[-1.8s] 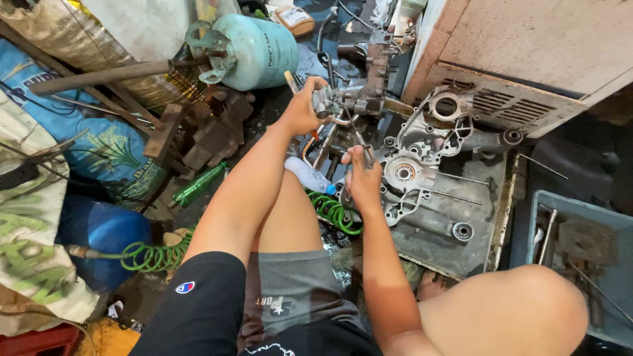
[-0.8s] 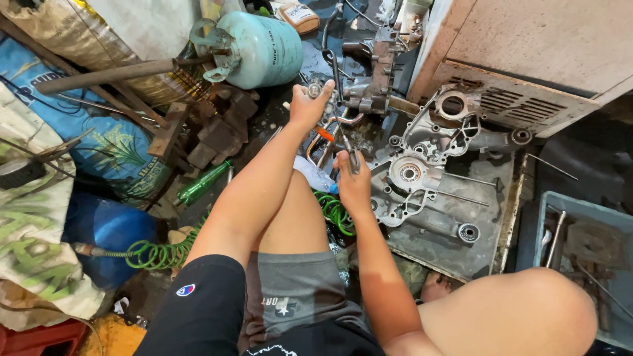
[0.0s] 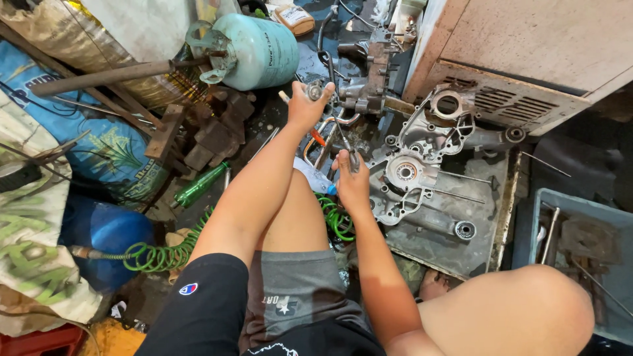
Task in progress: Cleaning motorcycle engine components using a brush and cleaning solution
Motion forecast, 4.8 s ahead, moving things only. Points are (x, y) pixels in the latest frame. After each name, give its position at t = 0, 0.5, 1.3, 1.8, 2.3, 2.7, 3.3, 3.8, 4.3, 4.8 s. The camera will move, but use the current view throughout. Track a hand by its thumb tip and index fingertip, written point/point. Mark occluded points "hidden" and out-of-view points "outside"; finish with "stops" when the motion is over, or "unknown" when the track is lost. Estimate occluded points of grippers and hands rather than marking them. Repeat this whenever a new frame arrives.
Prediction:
small grey metal engine part: (316, 94) (317, 93) (316, 96) (309, 109) (288, 115) (286, 123) (294, 129) (303, 131) (300, 131) (289, 127)
orange-handled brush: (309, 127) (318, 124) (314, 130) (304, 142) (275, 143) (270, 152) (267, 151) (283, 111) (287, 99) (271, 109)
metal air blow gun with green coiled hose: (352, 158) (351, 160) (362, 157) (365, 160) (344, 170) (342, 175) (341, 175) (363, 164) (351, 171) (350, 169)
left hand: (335, 88)/(309, 92) (320, 74)/(316, 86) (330, 84)/(326, 94) (320, 97)/(318, 100) (302, 111)/(300, 110) (301, 119)/(297, 120) (309, 125)/(293, 131) (312, 146)/(305, 128) (306, 145)/(304, 122) (303, 134)/(295, 122)
right hand: (346, 151)/(337, 162) (344, 151)/(335, 164) (357, 150)/(346, 157) (360, 154)/(346, 164) (336, 163)/(328, 178) (333, 169)/(324, 182) (333, 170)/(326, 184) (360, 156)/(345, 167) (343, 166)/(337, 185) (344, 161)/(334, 176)

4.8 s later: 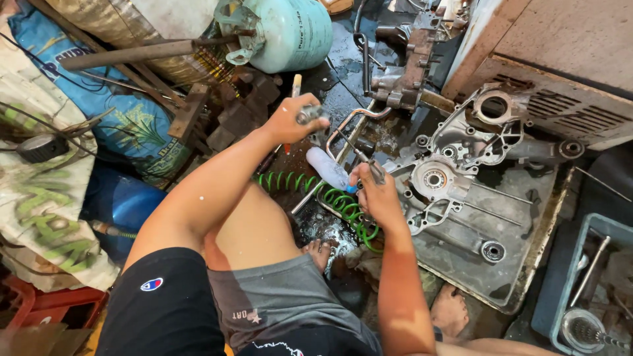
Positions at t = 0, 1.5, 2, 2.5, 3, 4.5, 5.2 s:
small grey metal engine part: (312, 117) (303, 137) (305, 139) (309, 142) (307, 137) (317, 127) (316, 97)
orange-handled brush: (295, 96) (272, 151) (270, 156) (273, 155) (274, 154) (296, 111) (324, 133)
metal air blow gun with green coiled hose: (374, 170) (362, 177) (362, 178) (365, 180) (377, 180) (367, 173) (363, 171)
left hand: (327, 126)/(319, 112) (316, 148)/(311, 143) (319, 143)/(308, 148) (325, 144)/(312, 150) (329, 136)/(313, 144) (338, 134)/(320, 136) (303, 58)/(335, 89)
right hand: (368, 162)/(356, 175) (355, 168)/(345, 185) (355, 168)/(344, 185) (359, 171)/(349, 188) (371, 169)/(358, 185) (361, 165)/(350, 181) (356, 168)/(347, 170)

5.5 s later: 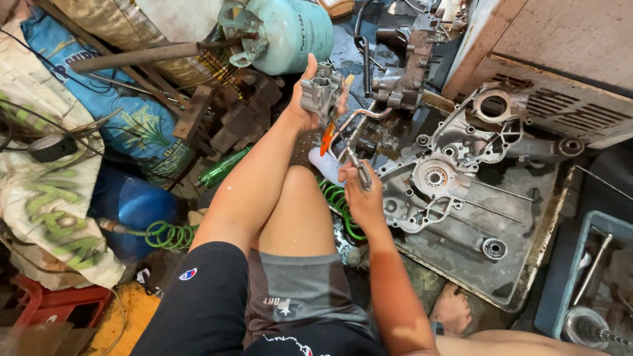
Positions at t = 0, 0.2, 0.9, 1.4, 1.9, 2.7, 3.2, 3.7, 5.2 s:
small grey metal engine part: (320, 93) (324, 94) (329, 95) (335, 92) (334, 91) (335, 92) (322, 119) (320, 124) (309, 115)
orange-handled brush: (329, 131) (330, 132) (325, 133) (330, 128) (327, 129) (307, 124) (299, 81) (302, 86) (287, 149)
metal air blow gun with green coiled hose: (361, 172) (367, 171) (376, 168) (376, 166) (369, 166) (375, 167) (354, 175) (354, 171) (362, 175)
left hand: (306, 54)/(338, 81) (311, 55)/(343, 84) (316, 59)/(341, 81) (319, 62)/(339, 78) (328, 68)/(328, 82) (352, 102)/(333, 95) (312, 125)/(315, 104) (310, 118)/(314, 110) (320, 115)/(317, 116)
right hand: (351, 169)/(343, 171) (357, 167)/(349, 172) (369, 164)/(358, 165) (368, 161)/(358, 166) (363, 157)/(352, 173) (369, 160)/(358, 168) (345, 169)/(340, 184) (346, 163)/(338, 182) (353, 167)/(345, 181)

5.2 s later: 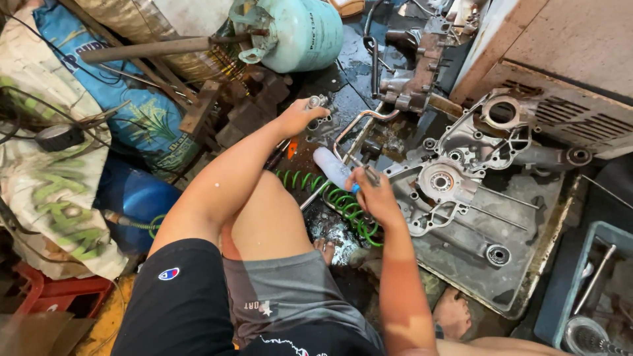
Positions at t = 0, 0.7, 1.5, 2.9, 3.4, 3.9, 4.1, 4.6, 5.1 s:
orange-handled brush: (294, 145) (289, 145) (295, 147) (296, 149) (297, 150) (297, 148) (296, 149) (298, 150) (291, 125)
metal air blow gun with green coiled hose: (369, 174) (362, 172) (355, 178) (358, 173) (359, 173) (359, 174) (364, 173) stops
left hand: (328, 113)/(325, 114) (323, 102)/(320, 108) (325, 103)/(317, 106) (332, 109)/(316, 112) (334, 111)/(318, 114) (329, 111)/(309, 110) (333, 113)/(311, 112) (334, 115)/(313, 113) (331, 129)/(315, 114)
right hand: (361, 166)/(352, 180) (352, 168)/(344, 180) (340, 174)/(339, 187) (344, 171)/(340, 181) (344, 170)/(341, 180) (345, 172)/(341, 181) (350, 168)/(345, 177) stops

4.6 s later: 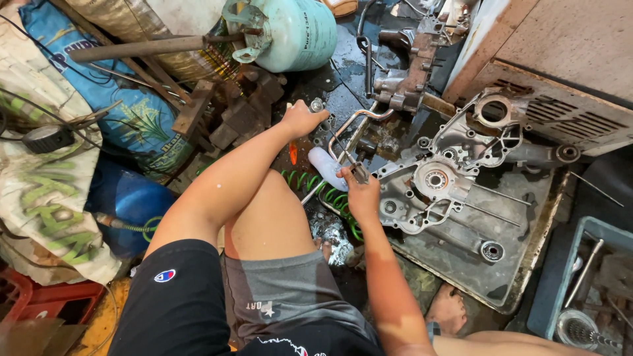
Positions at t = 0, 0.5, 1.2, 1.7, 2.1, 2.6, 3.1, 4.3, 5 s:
small grey metal engine part: (320, 115) (320, 116) (323, 133) (321, 136) (321, 140) (326, 150) (325, 150) stops
orange-handled brush: (293, 149) (286, 124) (313, 97) (308, 99) (309, 105) (311, 126) (316, 125) (304, 118) (304, 118)
metal air blow gun with green coiled hose: (359, 173) (360, 172) (354, 175) (355, 175) (361, 174) (362, 172) (372, 170) (364, 174) (359, 176)
left hand: (329, 114)/(307, 112) (326, 129)/(310, 113) (309, 140)/(324, 120) (309, 143)/(320, 122) (307, 140)/(323, 125) (328, 142)/(338, 141) (325, 144)/(339, 140) (313, 141)/(329, 129) (312, 146)/(329, 127)
right hand: (343, 170)/(340, 177) (345, 169)/(342, 178) (339, 177)/(337, 183) (343, 176)/(339, 184) (347, 171)/(342, 178) (349, 172)/(344, 179) (359, 169)/(354, 176) (348, 175)/(346, 186) (344, 179)/(344, 190)

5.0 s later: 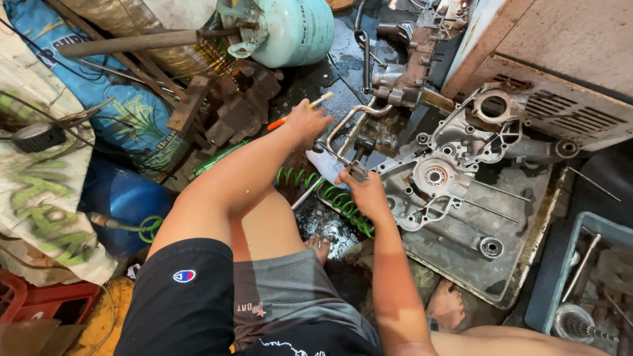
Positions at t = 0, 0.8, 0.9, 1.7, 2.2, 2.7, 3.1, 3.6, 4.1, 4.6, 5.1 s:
small grey metal engine part: (318, 141) (319, 133) (319, 132) (314, 104) (311, 100) (311, 99) (313, 100) (318, 102) (322, 103) (318, 101) (250, 105)
orange-handled brush: (300, 112) (305, 98) (306, 98) (289, 143) (294, 141) (296, 142) (298, 142) (301, 144) (300, 142) (292, 141) (234, 144)
metal air blow gun with green coiled hose: (356, 171) (358, 169) (355, 170) (356, 164) (348, 165) (349, 166) (349, 167) (348, 168) (355, 168) (360, 164) (299, 156)
left hand: (308, 140)/(326, 121) (309, 140)/(319, 114) (309, 141)/(321, 114) (325, 110)/(317, 112) (317, 100)/(304, 104) (322, 101)/(306, 104) (323, 102)/(307, 104) (333, 108)/(313, 106) (335, 113)/(321, 110) (329, 113)/(313, 107) (255, 106)/(235, 105)
right hand: (341, 174)/(341, 185) (345, 173)/(343, 182) (342, 174)/(341, 183) (343, 166)/(339, 173) (336, 168)/(333, 175) (336, 167)/(332, 177) (336, 169)/(333, 177) (333, 171)/(331, 178) (338, 167)/(335, 177) (346, 152)/(337, 160) (288, 152)/(295, 156)

